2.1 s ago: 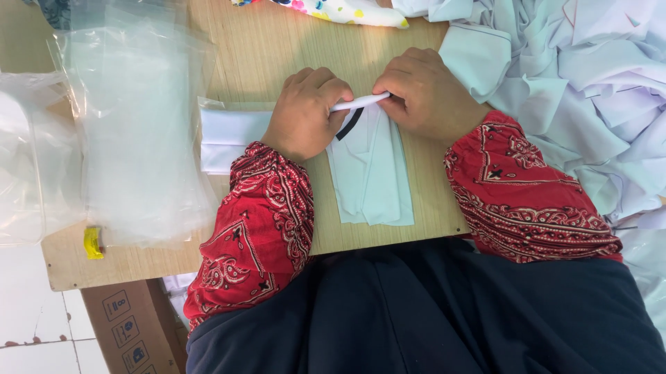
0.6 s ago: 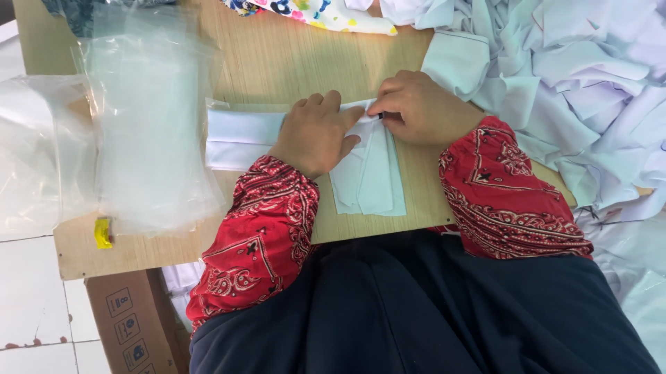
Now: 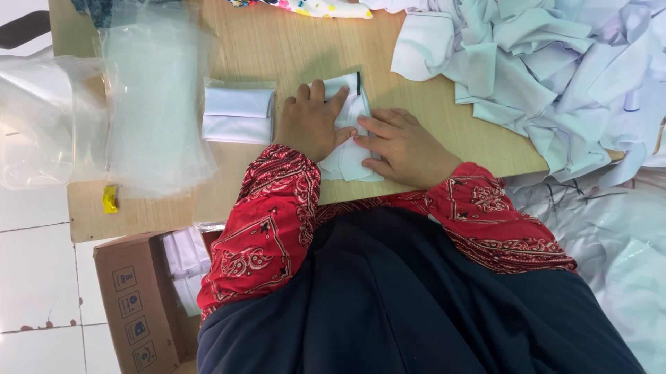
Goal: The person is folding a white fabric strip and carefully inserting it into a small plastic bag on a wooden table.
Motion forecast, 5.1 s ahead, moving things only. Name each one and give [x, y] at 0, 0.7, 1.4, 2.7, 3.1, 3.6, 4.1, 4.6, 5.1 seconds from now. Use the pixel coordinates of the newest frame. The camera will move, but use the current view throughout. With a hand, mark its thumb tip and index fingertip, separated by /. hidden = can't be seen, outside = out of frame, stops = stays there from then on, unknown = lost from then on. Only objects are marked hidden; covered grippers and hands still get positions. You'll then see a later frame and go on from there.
white fabric strip with black trim: [349, 125] [341, 126] [353, 144] [353, 143] [360, 166] [359, 159] [359, 159] [360, 161] [367, 161]
left hand: [354, 125]/[342, 90] [354, 179]/[348, 160] [349, 186]/[349, 168] [359, 174]/[355, 174] [358, 194]/[360, 181] [366, 186]/[368, 177] [369, 187]/[367, 173] [374, 191]/[372, 172] [357, 153]/[352, 142]
right hand: [363, 162]/[357, 140] [367, 172]/[368, 165] [383, 165]/[385, 166] [379, 176]/[381, 167] [391, 182]/[386, 174] [384, 161]/[384, 155] [381, 181]/[383, 170] [379, 152]/[382, 149] [378, 153]/[383, 155]

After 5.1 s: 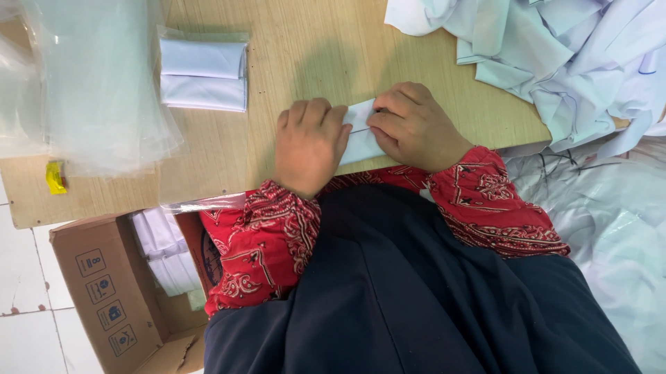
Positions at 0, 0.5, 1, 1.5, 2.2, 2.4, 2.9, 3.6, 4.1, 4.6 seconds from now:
white fabric strip with black trim: [357, 132] [357, 134] [360, 141] [356, 147] [350, 148] [348, 152] [350, 153] [349, 155] [358, 158] [386, 152]
clear plastic bag holding folded white fabric: [203, 117] [203, 117] [203, 117] [203, 117] [203, 117] [203, 117] [203, 117] [203, 117] [211, 124] [249, 107]
left hand: [346, 123]/[341, 110] [348, 127]/[341, 124] [345, 135]/[347, 134] [347, 166]/[353, 154] [348, 183]/[352, 156] [345, 182]/[349, 159] [342, 179]/[350, 160] [344, 188]/[347, 169] [232, 190]/[205, 174] [271, 153]/[257, 130]
right hand: [370, 123]/[375, 125] [370, 126]/[369, 99] [373, 131]/[377, 133] [382, 150]/[377, 146] [348, 204]/[348, 148] [353, 199]/[353, 147] [352, 180]/[351, 147] [359, 176]/[355, 149] [365, 175]/[359, 155] [399, 155]/[390, 143]

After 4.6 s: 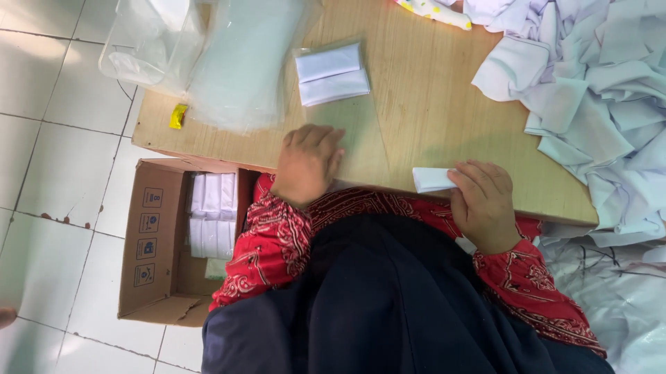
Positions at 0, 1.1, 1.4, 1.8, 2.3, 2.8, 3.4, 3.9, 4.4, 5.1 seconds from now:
white fabric strip with black trim: [441, 180] [460, 172] [469, 170] [469, 171] [370, 222] [377, 204] [362, 222] [378, 193] [372, 205] [398, 176]
clear plastic bag holding folded white fabric: [338, 111] [372, 101] [372, 103] stops
left hand: [343, 150]/[340, 129] [368, 182]/[370, 170] [364, 178]/[366, 173] [369, 162]/[369, 164] [371, 165]/[367, 164] [370, 167]/[367, 166] [371, 168]/[368, 167] [373, 166]/[369, 168] [372, 168]/[369, 168] [369, 174]/[368, 175]
right hand: [451, 186]/[448, 172] [471, 177]/[470, 165] [477, 175]/[478, 164] [477, 175]/[478, 164] [381, 224]/[375, 219] [390, 205]/[381, 203] [378, 226]/[365, 223] [387, 197]/[380, 194] [385, 206]/[375, 203] [399, 185]/[398, 180]

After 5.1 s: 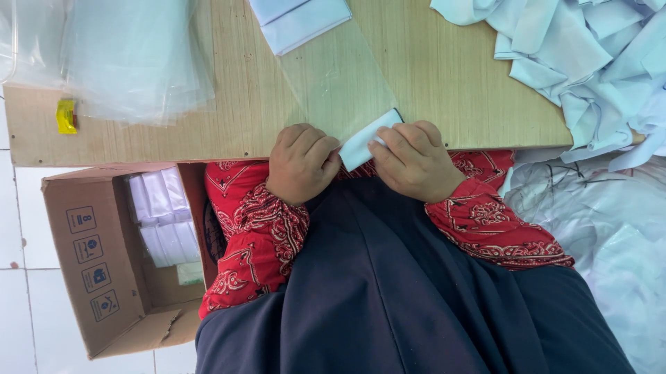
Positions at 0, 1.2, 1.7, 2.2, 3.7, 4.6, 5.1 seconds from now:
white fabric strip with black trim: [369, 139] [368, 129] [369, 128] [363, 130] [365, 126] [360, 128] [363, 143]
clear plastic bag holding folded white fabric: [322, 58] [327, 58] [327, 56] [327, 54] [326, 54] [331, 58] [333, 67]
left hand: [334, 142]/[335, 144] [331, 143]/[336, 149] [330, 137]/[331, 138] [332, 143]/[334, 145] [351, 143]/[352, 135] [333, 128]/[343, 120] [334, 144]/[344, 139]
right hand: [373, 150]/[370, 144] [366, 142]/[343, 132] [367, 142]/[340, 131] [373, 142]/[366, 133] [386, 132]/[382, 116] [383, 125]/[376, 115] [372, 152]/[372, 144]

